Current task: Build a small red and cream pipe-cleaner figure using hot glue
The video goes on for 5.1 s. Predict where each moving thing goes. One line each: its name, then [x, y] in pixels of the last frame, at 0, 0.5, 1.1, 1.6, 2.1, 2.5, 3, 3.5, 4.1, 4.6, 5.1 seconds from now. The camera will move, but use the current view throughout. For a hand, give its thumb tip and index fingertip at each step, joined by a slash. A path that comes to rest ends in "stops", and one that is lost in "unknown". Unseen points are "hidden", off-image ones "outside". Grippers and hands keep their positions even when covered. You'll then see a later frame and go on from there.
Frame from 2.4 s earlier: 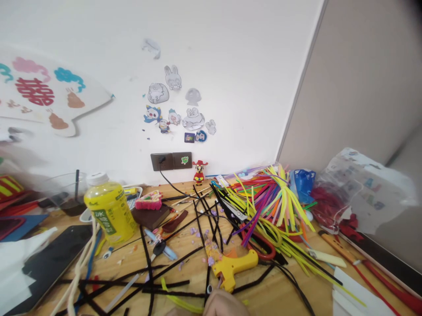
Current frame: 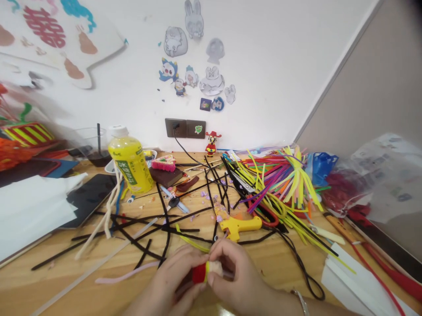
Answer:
red, yellow and cream pipe-cleaner roll: [206, 271] [207, 264] [205, 263] [207, 256] [202, 262] [204, 265] [205, 270] [206, 269] stops
left hand: [199, 280]/[213, 265] [203, 273]/[212, 262] [190, 264]/[210, 261] [195, 269]/[204, 250] [201, 269]/[206, 256] [204, 275]/[205, 258] [202, 274]/[211, 262] [203, 276]/[212, 265] [205, 276]/[211, 269] stops
right hand: [214, 279]/[214, 266] [210, 272]/[210, 261] [209, 267]/[204, 252] [211, 263]/[206, 249] [211, 260]/[207, 255] [214, 258]/[210, 254] [211, 258]/[212, 259] [217, 253]/[213, 261] [220, 257]/[216, 268] [217, 255]/[215, 264] [214, 251]/[215, 264]

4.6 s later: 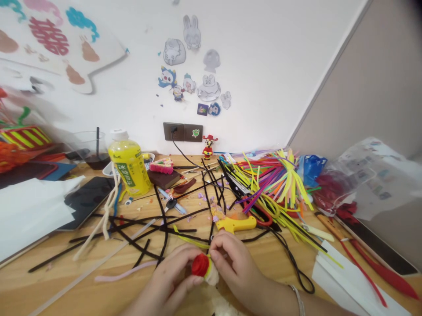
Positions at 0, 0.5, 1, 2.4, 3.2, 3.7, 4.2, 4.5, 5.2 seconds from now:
red, yellow and cream pipe-cleaner roll: [205, 268] [205, 266] [200, 252] [190, 242] [191, 244] [191, 244] [191, 246] [191, 243] [196, 258]
left hand: [200, 274]/[206, 265] [201, 271]/[205, 267] [197, 258]/[200, 253] [184, 249]/[188, 238] [183, 252]/[188, 240] [184, 252]/[187, 240] [183, 253]/[188, 241] [183, 253]/[189, 240] [185, 269]/[197, 254]
right hand: [213, 252]/[211, 260] [210, 248]/[211, 261] [239, 230]/[226, 218] [235, 235]/[232, 230] [237, 236]/[239, 233] [236, 239]/[238, 235] [239, 240]/[237, 231] [253, 230]/[240, 220] [223, 244]/[220, 227]

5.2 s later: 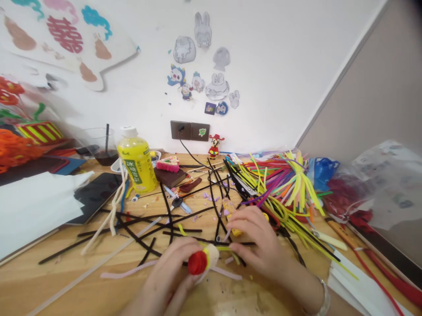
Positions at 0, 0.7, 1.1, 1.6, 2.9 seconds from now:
red, yellow and cream pipe-cleaner roll: [203, 260] [211, 282] [211, 282] [210, 281] [210, 267]
left hand: [191, 270]/[204, 255] [198, 293]/[212, 273] [198, 292]/[211, 272] [196, 292]/[209, 271] [206, 275]/[211, 259]
right hand: [231, 247]/[228, 229] [227, 270]/[222, 274] [228, 273]/[223, 277] [228, 278]/[221, 280] [223, 275]/[215, 265]

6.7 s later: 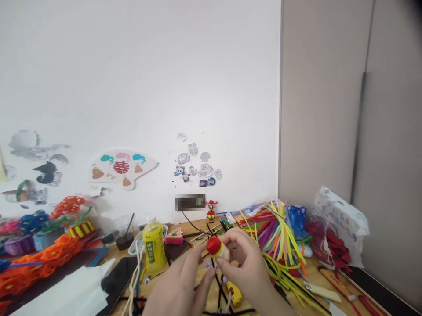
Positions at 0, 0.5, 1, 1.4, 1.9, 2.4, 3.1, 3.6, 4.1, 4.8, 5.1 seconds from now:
red, yellow and cream pipe-cleaner roll: [218, 249] [210, 244] [217, 246] [220, 243] [220, 242] [218, 240] [219, 243] stops
left hand: [206, 268]/[202, 245] [207, 255]/[206, 234] [210, 258]/[208, 234] [213, 254]/[209, 234] [215, 256]/[211, 234] [212, 249]/[210, 228] [212, 256]/[210, 230] [206, 253]/[209, 231] stops
right hand: [222, 262]/[222, 251] [222, 255]/[216, 244] [229, 251]/[223, 248] [233, 249]/[225, 246] [233, 247]/[224, 244] [228, 249]/[223, 241] [227, 251]/[224, 242] [224, 254]/[221, 246] [222, 253]/[221, 244] [219, 253]/[217, 249] [220, 254]/[218, 249]

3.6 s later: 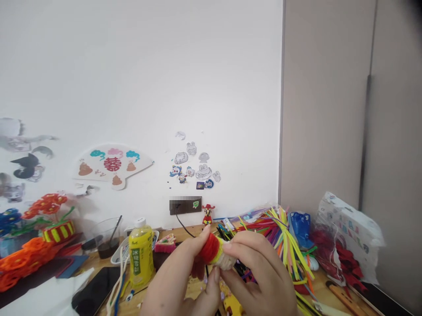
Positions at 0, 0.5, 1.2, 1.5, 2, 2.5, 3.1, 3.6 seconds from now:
red, yellow and cream pipe-cleaner roll: [218, 251] [217, 249] [216, 249] [218, 252] [218, 244] [216, 240] [171, 268] [134, 300]
left hand: [204, 262]/[209, 233] [207, 259]/[210, 235] [204, 259]/[209, 233] [205, 262]/[211, 237] [208, 257]/[209, 227] [211, 254]/[210, 226] [176, 273]/[174, 250] [137, 303]/[138, 288]
right hand: [229, 263]/[225, 253] [225, 262]/[224, 251] [220, 263]/[218, 257] [223, 263]/[219, 257] [233, 250]/[229, 241] [230, 247]/[221, 231] [209, 272]/[200, 250] [217, 314]/[209, 315]

